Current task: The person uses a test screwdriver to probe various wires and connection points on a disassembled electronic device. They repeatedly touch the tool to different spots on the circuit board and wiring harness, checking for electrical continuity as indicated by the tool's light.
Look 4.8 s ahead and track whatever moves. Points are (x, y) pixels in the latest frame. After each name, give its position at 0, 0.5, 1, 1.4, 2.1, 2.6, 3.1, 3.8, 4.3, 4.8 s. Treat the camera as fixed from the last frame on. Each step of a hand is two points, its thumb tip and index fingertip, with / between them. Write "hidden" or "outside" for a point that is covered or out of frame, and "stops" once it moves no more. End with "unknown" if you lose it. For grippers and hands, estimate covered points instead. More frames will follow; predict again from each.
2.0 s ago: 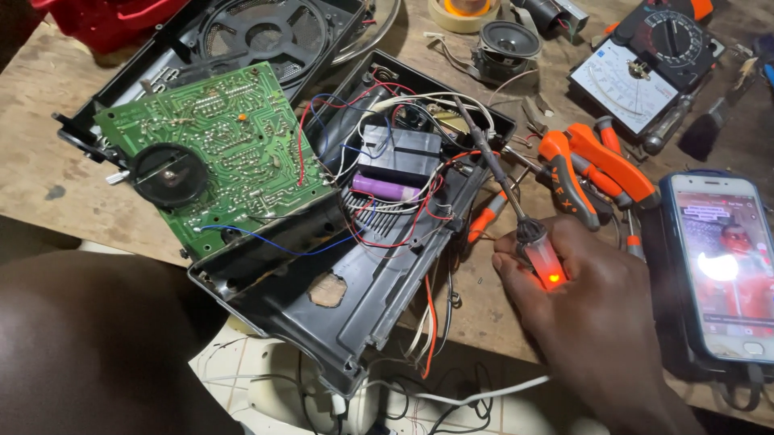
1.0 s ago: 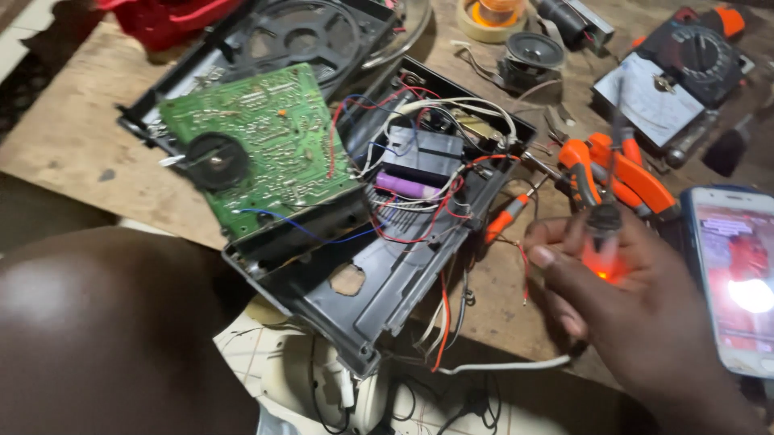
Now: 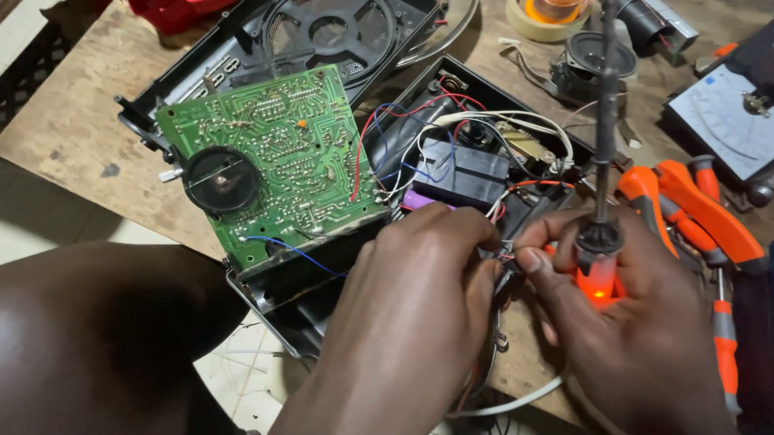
test screwdriver with clear handle and red light: (599, 239) (604, 247) (617, 252) (622, 255) (611, 271) (627, 248) (639, 234) (569, 310) (554, 322) (549, 329)
left hand: (489, 263)/(492, 250) (483, 260)/(477, 259) (486, 264)/(480, 266) (487, 264)/(478, 269) (481, 263)/(476, 284) (495, 242)/(468, 308) (492, 238)/(472, 282) (484, 232)/(462, 263) stops
right hand: (523, 251)/(551, 264) (519, 256)/(558, 301) (523, 264)/(566, 301) (518, 262)/(566, 290) (515, 262)/(560, 304) (529, 263)/(580, 282) (536, 249)/(582, 289) (575, 330)/(569, 330) (546, 354)/(560, 326) (542, 360)/(560, 332)

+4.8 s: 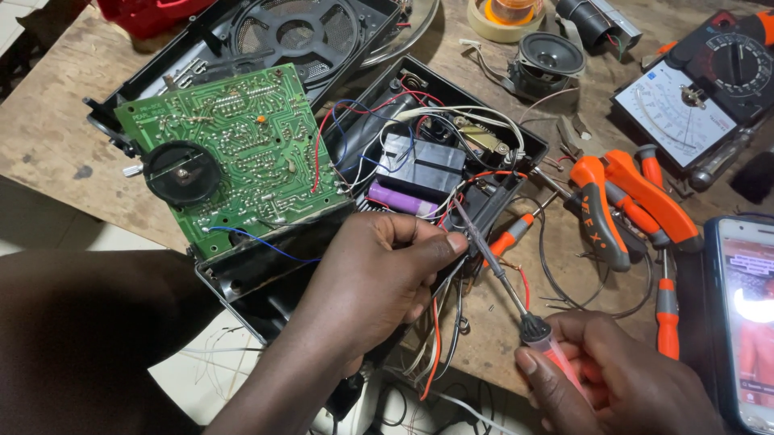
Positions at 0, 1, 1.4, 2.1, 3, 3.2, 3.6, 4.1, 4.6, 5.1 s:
test screwdriver with clear handle and red light: (535, 330) (532, 327) (534, 328) (536, 326) (556, 329) (569, 315) (583, 303) (576, 289) (579, 283) (576, 297)
left hand: (462, 234)/(448, 263) (461, 234)/(448, 263) (459, 236)/(448, 263) (452, 235)/(448, 270) (441, 253)/(450, 274) (480, 255)/(473, 283) (574, 332)/(558, 350) (570, 317)/(561, 317) (559, 305)/(550, 335) (549, 328)/(534, 340)
right hand: (528, 360)/(545, 332) (530, 363)/(548, 333) (532, 359)/(554, 329) (535, 355)/(558, 329) (545, 340)/(567, 325) (543, 343)/(565, 330) (562, 350)/(578, 314) (559, 349)/(571, 291) (562, 346)/(571, 280) (566, 349)/(556, 296)

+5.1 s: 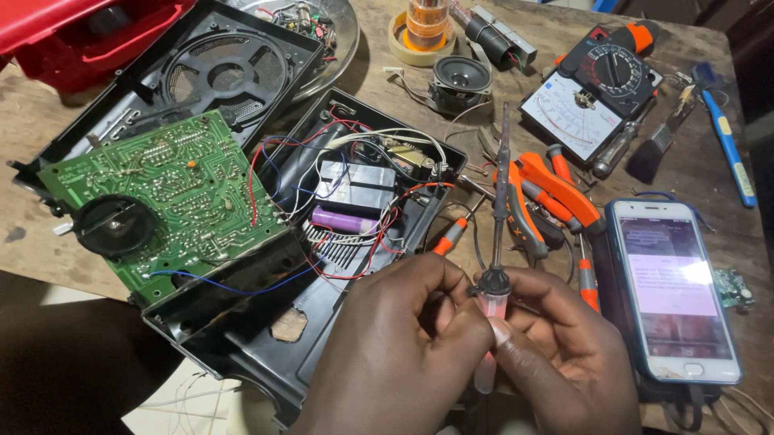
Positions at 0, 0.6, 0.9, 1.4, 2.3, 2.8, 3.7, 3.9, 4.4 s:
left hand: (472, 314)/(460, 326) (471, 314)/(472, 317) (478, 315)/(473, 320) (485, 315)/(463, 330) stops

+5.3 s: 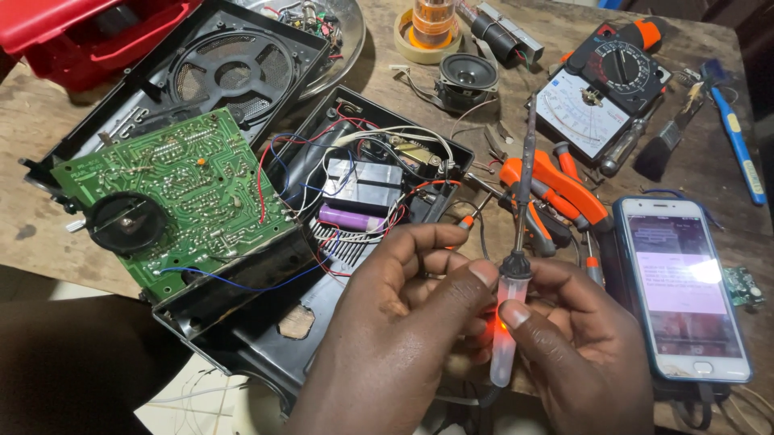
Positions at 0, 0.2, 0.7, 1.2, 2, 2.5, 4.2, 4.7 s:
test screwdriver with clear handle and red light: (515, 267) (516, 271) (512, 284) (514, 286) (516, 287) (517, 285) (504, 273) (506, 272)
left hand: (490, 287)/(487, 260) (496, 293)/(494, 269) (501, 305)/(501, 290) (501, 307)/(496, 286) (510, 307)/(496, 273) (507, 305)/(486, 318) (497, 296)/(476, 322) (500, 293)/(478, 320)

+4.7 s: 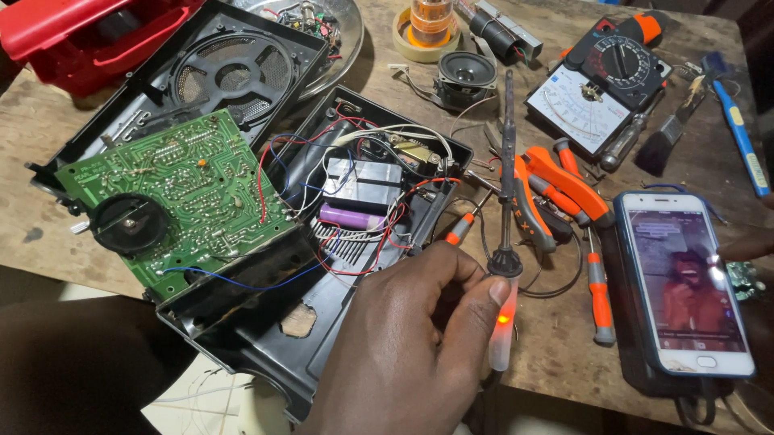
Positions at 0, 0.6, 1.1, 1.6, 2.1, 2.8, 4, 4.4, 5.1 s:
test screwdriver with clear handle and red light: (504, 263) (511, 265) (506, 286) (485, 286) (499, 317) (483, 325) (485, 325) stops
left hand: (498, 284)/(477, 312) (490, 284)/(478, 308) (394, 242)/(401, 248) (396, 258)/(409, 242) (396, 256)/(399, 238) (403, 258)/(393, 246) (403, 258)/(394, 243) (396, 257)/(392, 241) (404, 258)/(393, 242)

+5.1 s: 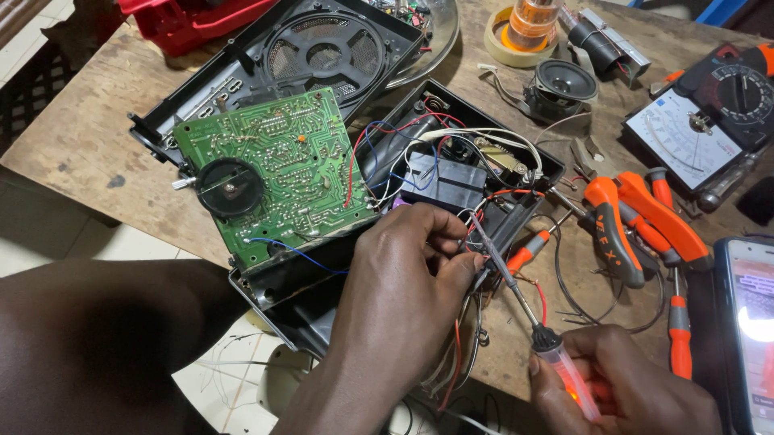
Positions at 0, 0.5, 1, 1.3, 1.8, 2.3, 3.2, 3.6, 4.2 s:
test screwdriver with clear handle and red light: (545, 341) (549, 340) (550, 342) (552, 342) (553, 342) (557, 345) (588, 334) (694, 318) outside
left hand: (474, 259)/(465, 242) (469, 257)/(462, 240) (470, 257)/(463, 241) (470, 257)/(462, 240) (473, 258)/(465, 241) (468, 258)/(463, 240) (477, 263)/(473, 263) (489, 274)/(492, 267) (562, 383)/(557, 363)
right hand: (542, 358)/(554, 353) (545, 357)/(564, 349) (547, 364)/(560, 350) (551, 366)/(561, 350) (552, 369)/(563, 363) (566, 346)/(576, 355) (575, 348)/(595, 355) (667, 337)/(660, 340) outside/(764, 344)

